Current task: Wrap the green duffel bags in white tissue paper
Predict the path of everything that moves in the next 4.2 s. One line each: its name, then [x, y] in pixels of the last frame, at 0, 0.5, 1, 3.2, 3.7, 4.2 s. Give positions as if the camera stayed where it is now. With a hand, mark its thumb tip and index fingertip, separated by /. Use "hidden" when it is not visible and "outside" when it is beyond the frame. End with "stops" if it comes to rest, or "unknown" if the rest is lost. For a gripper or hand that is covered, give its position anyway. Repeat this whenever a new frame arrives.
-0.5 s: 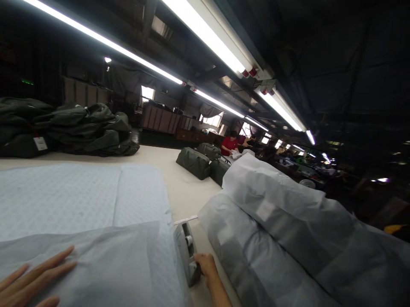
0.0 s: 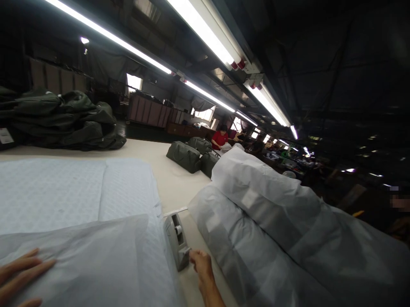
right hand: [190, 250]/[190, 258] [190, 254]/[195, 262] [41, 259]/[61, 253] outside unknown

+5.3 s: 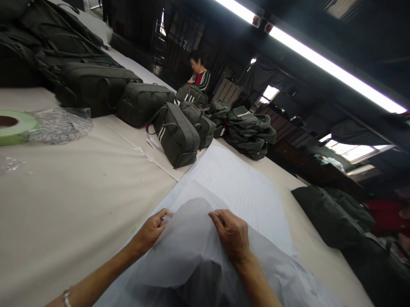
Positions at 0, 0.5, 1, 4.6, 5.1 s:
green duffel bag wrapped in white tissue paper: [205, 260] [208, 264] [220, 272] hidden hidden
left hand: [178, 227]/[177, 217] [168, 241]/[166, 240] [171, 217]/[162, 228] unknown

